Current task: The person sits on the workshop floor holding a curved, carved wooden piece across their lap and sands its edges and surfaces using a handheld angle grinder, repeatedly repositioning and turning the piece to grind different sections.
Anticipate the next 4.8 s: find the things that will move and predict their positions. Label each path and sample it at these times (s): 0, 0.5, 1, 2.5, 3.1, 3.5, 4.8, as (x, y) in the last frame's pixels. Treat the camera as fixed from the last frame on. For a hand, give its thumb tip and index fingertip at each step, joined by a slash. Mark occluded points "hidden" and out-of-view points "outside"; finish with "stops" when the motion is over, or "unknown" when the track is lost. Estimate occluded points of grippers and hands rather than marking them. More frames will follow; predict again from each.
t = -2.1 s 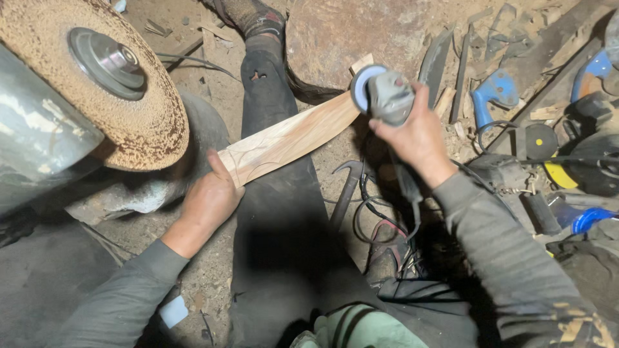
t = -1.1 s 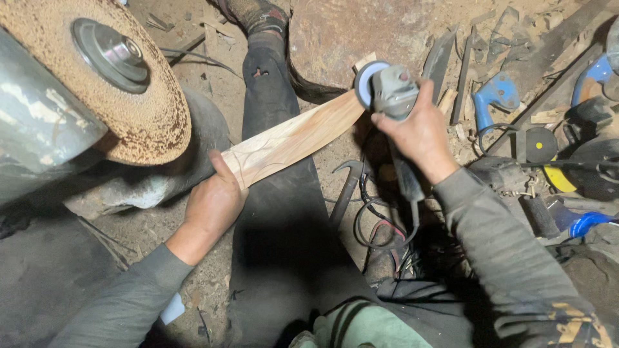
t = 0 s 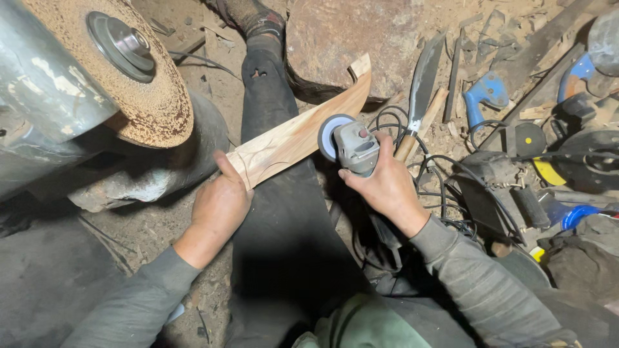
curved carved wooden piece: (295, 138) (295, 140) (346, 125) (343, 124) (340, 127) (341, 128) (310, 131)
handheld angle grinder: (361, 161) (392, 111) (396, 181) (385, 161) (392, 140) (398, 119) (404, 90)
left hand: (248, 189)/(212, 152) (250, 190)/(215, 157) (319, 191)/(299, 181) (313, 196)/(297, 177) (312, 198)/(296, 180) (311, 196)/(299, 174) (267, 175)/(260, 157)
right hand: (343, 174)/(377, 135) (370, 124)/(412, 92) (375, 190)/(416, 157) (367, 171)/(408, 138) (371, 150)/(414, 118) (376, 127)/(419, 96) (383, 99)/(424, 65)

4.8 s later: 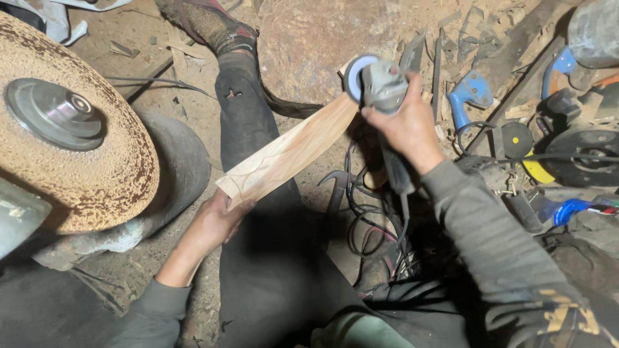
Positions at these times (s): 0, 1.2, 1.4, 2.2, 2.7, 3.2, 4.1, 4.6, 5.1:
curved carved wooden piece: (293, 151) (286, 142) (287, 138) (332, 62) (329, 71) (329, 94) (317, 102) (317, 120) (309, 116)
handheld angle grinder: (387, 102) (383, 102) (389, 78) (566, 222) (562, 210) (550, 200) (585, 231) (456, 205) (358, 183)
left hand: (252, 202)/(243, 182) (246, 186)/(222, 162) (245, 186)/(221, 161) (403, 145)/(395, 142) (297, 38)/outside (304, 157)/(291, 157) (323, 148)/(336, 145) (311, 171)/(326, 165) (294, 174)/(310, 170)
right hand: (366, 112)/(406, 74) (362, 114)/(400, 71) (368, 91)/(407, 45) (592, 188)/(593, 168) (597, 178)/(588, 160) (585, 168)/(575, 152) (604, 205)/(607, 193) (431, 208)/(483, 174) (342, 197)/(380, 151)

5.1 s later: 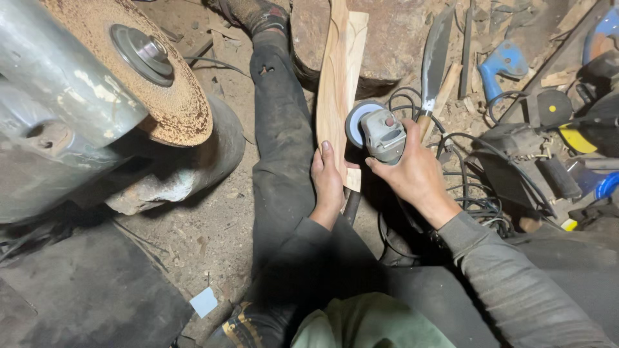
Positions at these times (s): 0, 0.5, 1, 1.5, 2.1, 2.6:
curved carved wooden piece: (338, 87) (338, 89) (335, 88) (335, 93) (336, 107) (339, 110)
handheld angle grinder: (386, 148) (380, 145) (378, 122) (384, 104) (407, 99) (395, 104)
left hand: (323, 143)/(338, 141) (323, 144)/(339, 144) (321, 145)/(337, 145) (320, 147)/(335, 147) (332, 161)/(334, 163) (334, 165)/(338, 169)
right hand: (370, 162)/(408, 116) (365, 160)/(400, 116) (363, 137)/(400, 97) (364, 117)/(406, 78) (384, 108)/(429, 73) (375, 114)/(418, 78)

